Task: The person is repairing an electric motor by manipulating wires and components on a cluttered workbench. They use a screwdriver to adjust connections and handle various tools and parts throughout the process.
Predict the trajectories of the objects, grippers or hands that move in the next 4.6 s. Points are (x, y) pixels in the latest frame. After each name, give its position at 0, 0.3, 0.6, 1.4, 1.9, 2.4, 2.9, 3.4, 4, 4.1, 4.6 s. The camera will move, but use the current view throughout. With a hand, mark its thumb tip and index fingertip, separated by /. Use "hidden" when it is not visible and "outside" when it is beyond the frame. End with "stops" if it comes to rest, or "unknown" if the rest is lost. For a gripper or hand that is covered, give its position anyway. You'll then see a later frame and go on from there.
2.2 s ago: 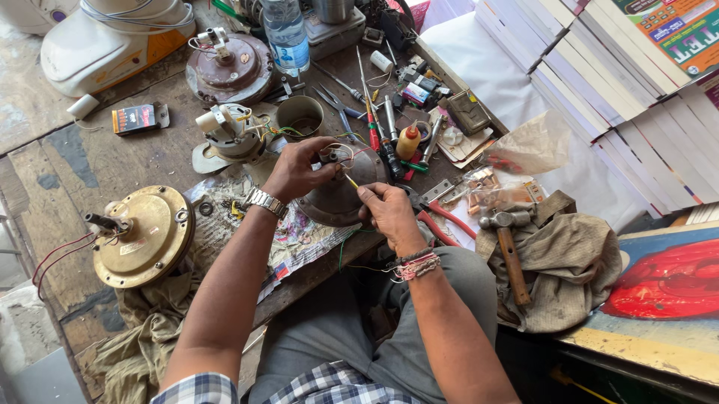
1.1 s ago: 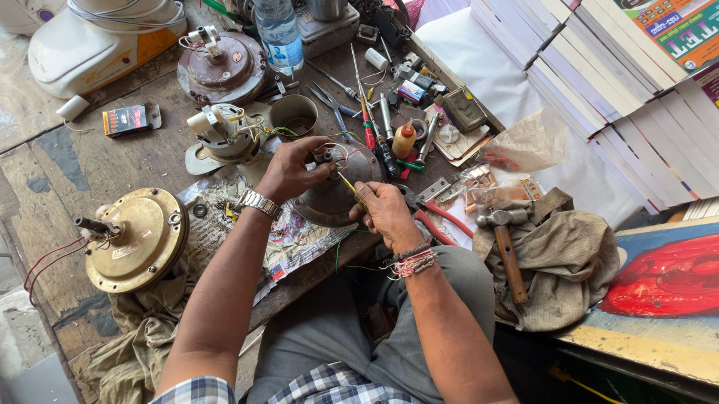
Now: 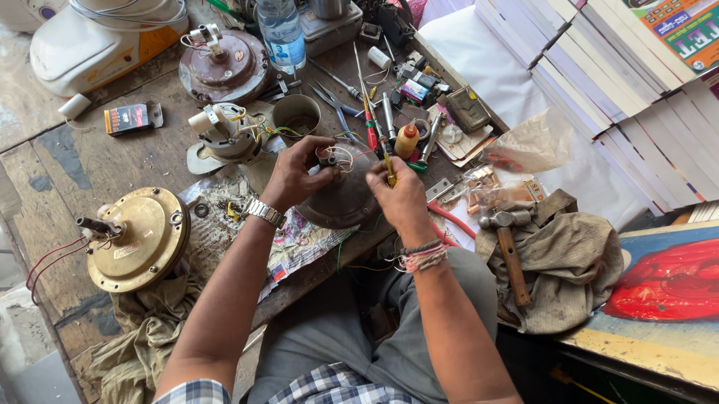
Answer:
yellow-handled screwdriver: (389, 168) (376, 164) (362, 163) (368, 158) (364, 160) (360, 163) (367, 165) (364, 194) stops
left hand: (332, 172)/(331, 142) (335, 176)/(334, 137) (335, 179)/(320, 140) (342, 185)/(318, 159) (334, 185)/(315, 151) (333, 187)/(314, 150) (334, 194)/(352, 153) (337, 185)/(351, 160) (338, 184)/(346, 159) stops
right hand: (366, 179)/(371, 171) (355, 176)/(351, 165) (349, 176)/(350, 165) (356, 171)/(352, 162) (351, 171)/(349, 161) (345, 173)/(345, 164) (346, 172)/(366, 163) (366, 206)/(368, 186) (356, 207)/(362, 190) (358, 206)/(365, 189) (355, 201)/(368, 194)

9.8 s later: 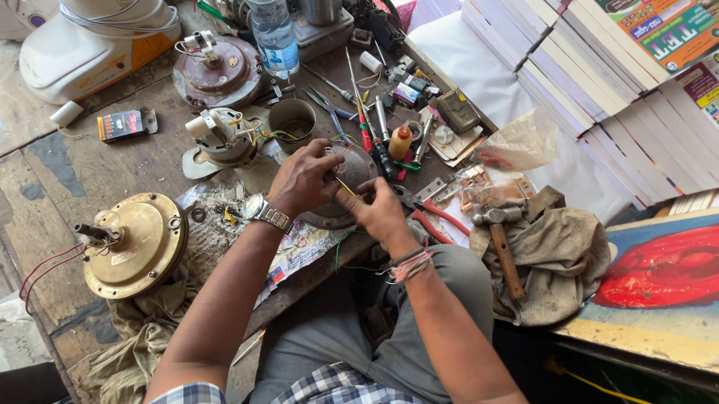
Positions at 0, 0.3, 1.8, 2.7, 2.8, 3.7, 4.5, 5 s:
yellow-handled screwdriver: (349, 191) (350, 189) (365, 176) (357, 179) (359, 176) (364, 167) (366, 168) (371, 176)
left hand: (336, 181)/(344, 158) (336, 180)/(345, 156) (346, 183)/(340, 142) (341, 196)/(339, 192) (340, 197)/(340, 193) (325, 192)/(319, 184) (322, 189)/(329, 132) (332, 193)/(327, 194)
right hand: (351, 191)/(362, 193) (354, 188)/(359, 191) (358, 197)/(353, 191) (353, 195)/(352, 187) (351, 195)/(351, 189) (351, 176)/(369, 160) (346, 178)/(362, 159) (353, 191)/(370, 171)

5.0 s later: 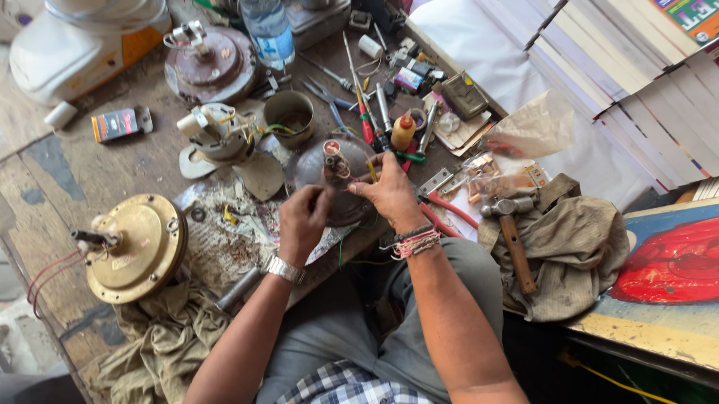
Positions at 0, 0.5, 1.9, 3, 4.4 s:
yellow-handled screwdriver: (372, 171) (372, 169) (369, 167) (370, 188) (351, 185)
left hand: (331, 190)/(326, 191) (341, 198)/(339, 192) (328, 191)/(316, 150) (338, 182)/(323, 134) (337, 180)/(317, 135)
right hand: (353, 187)/(371, 165) (351, 185)/(370, 162) (347, 169)/(373, 159) (365, 200)/(366, 182) (354, 188)/(354, 188)

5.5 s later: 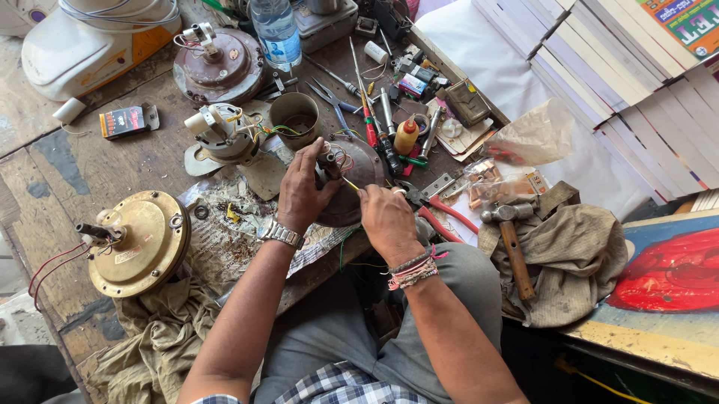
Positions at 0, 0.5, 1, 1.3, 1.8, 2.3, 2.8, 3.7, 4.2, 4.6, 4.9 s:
yellow-handled screwdriver: (355, 187) (374, 174) (363, 163) (358, 163) (353, 163) (352, 163) (352, 168) (360, 196) (353, 184) (354, 187) (357, 190)
right hand: (355, 189)/(369, 194) (360, 176)/(364, 174) (348, 169)/(349, 174) (345, 171)/(346, 176) (342, 172)/(343, 178) (337, 173)/(340, 177) (337, 177)/(337, 177) (355, 203)/(360, 189) (358, 200)/(358, 184) (353, 187)/(361, 189) (354, 184)/(367, 194)

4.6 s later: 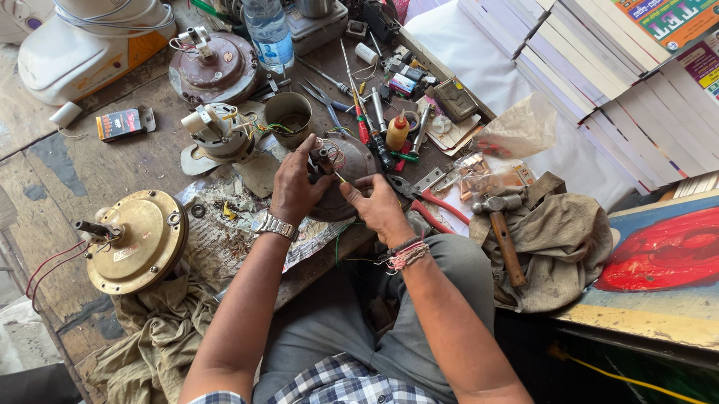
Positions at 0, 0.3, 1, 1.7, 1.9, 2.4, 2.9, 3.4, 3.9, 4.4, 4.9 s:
yellow-handled screwdriver: (347, 185) (350, 188) (349, 184) (352, 194) (344, 188) (370, 169) (355, 163) (387, 163) (398, 155) (436, 143) (434, 139)
dark grey fan motor: (333, 180) (332, 179) (334, 179) (335, 183) (332, 184) (332, 178) (333, 182) (336, 180) (338, 177) (344, 121) (361, 76)
left hand: (331, 178)/(312, 133) (332, 178)/(312, 133) (333, 180)/(315, 134) (332, 182)/(315, 136) (331, 182)/(315, 137) (328, 182)/(322, 133) (326, 182)/(324, 134) (334, 186)/(321, 132) (342, 174)/(316, 139) (353, 97)/(324, 71) (372, 57)/(346, 33)
right hand: (347, 185)/(355, 187) (347, 182)/(360, 192) (352, 182)/(367, 195) (345, 198)/(358, 189) (348, 187)/(352, 186) (355, 182)/(358, 180) (338, 169)/(339, 171) (371, 170)/(377, 163) (383, 155)/(383, 155) (414, 138)/(412, 136) (413, 134)/(410, 133)

